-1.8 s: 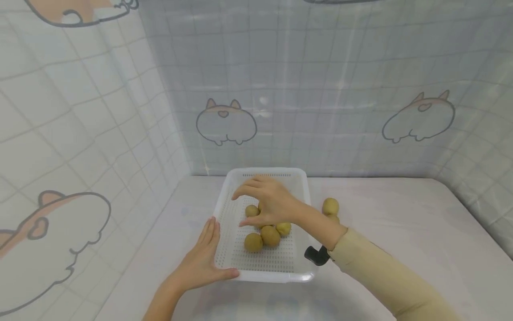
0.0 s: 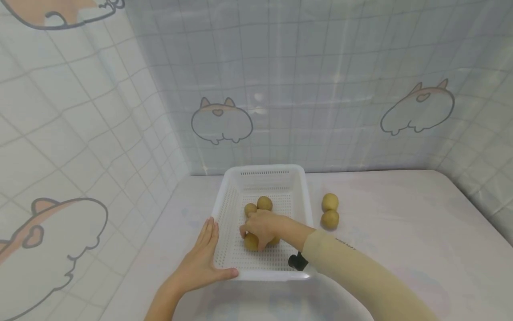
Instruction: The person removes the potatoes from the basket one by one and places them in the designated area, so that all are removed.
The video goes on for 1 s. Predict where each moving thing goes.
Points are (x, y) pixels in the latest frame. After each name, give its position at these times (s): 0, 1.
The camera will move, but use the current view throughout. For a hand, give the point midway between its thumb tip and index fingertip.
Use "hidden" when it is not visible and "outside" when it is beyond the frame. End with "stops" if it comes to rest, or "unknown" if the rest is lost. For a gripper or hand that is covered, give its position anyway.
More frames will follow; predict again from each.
round yellow potato: (252, 242) (237, 212)
right hand: (243, 247) (227, 216)

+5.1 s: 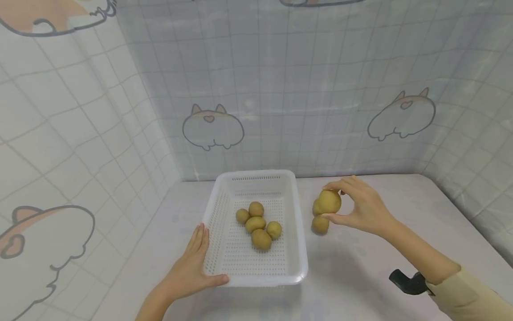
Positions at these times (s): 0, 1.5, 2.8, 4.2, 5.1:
round yellow potato: (329, 202) (330, 233) (329, 240) stops
right hand: (319, 204) (321, 236) (323, 244) (301, 219) (261, 224)

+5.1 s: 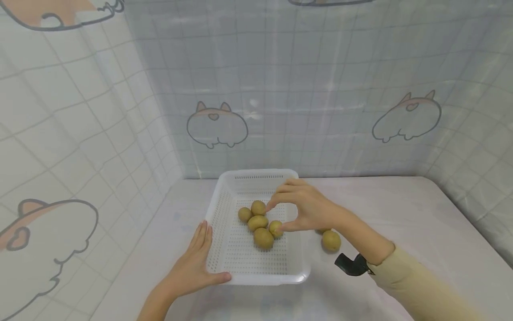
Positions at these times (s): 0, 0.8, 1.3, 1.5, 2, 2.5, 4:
right hand: (265, 223) (238, 223) (227, 218) (228, 219) (228, 221) (240, 234) (257, 240)

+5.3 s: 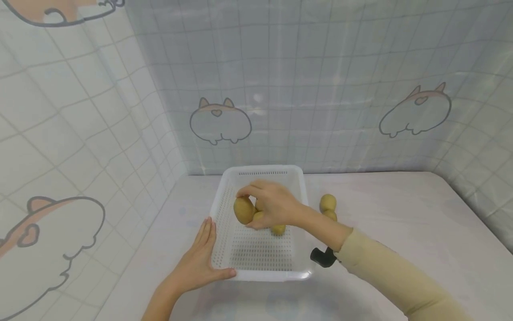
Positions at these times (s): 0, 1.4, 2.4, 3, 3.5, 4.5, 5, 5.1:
large oval brownish potato: (244, 210) (302, 198) (330, 204) (336, 217) (338, 236) (345, 259) stops
right hand: (235, 213) (296, 200) (324, 207) (332, 220) (333, 240) (338, 263) (337, 257) (337, 252)

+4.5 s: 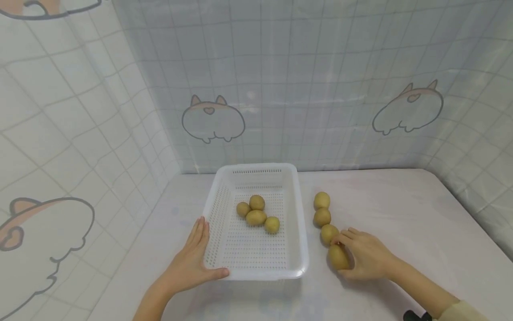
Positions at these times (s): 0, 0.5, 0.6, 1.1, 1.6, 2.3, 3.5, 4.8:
right hand: (331, 261) (331, 256) (330, 250) (325, 236) (315, 222) (293, 212) (238, 212) (220, 208)

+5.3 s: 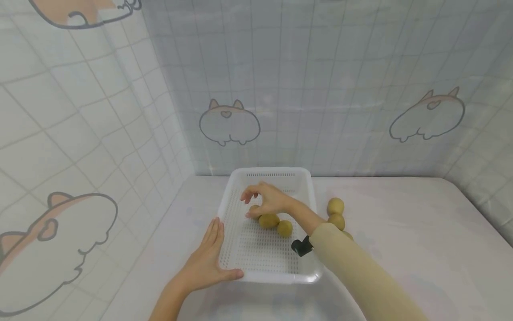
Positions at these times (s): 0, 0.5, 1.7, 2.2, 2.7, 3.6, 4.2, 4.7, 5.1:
small brownish potato: (255, 212) (255, 212) (255, 212) (254, 217) (246, 206) (245, 190) (262, 184) (276, 185) (287, 186)
right hand: (236, 209) (239, 210) (245, 215) (246, 221) (236, 211) (234, 194) (251, 188) (265, 190) (277, 191)

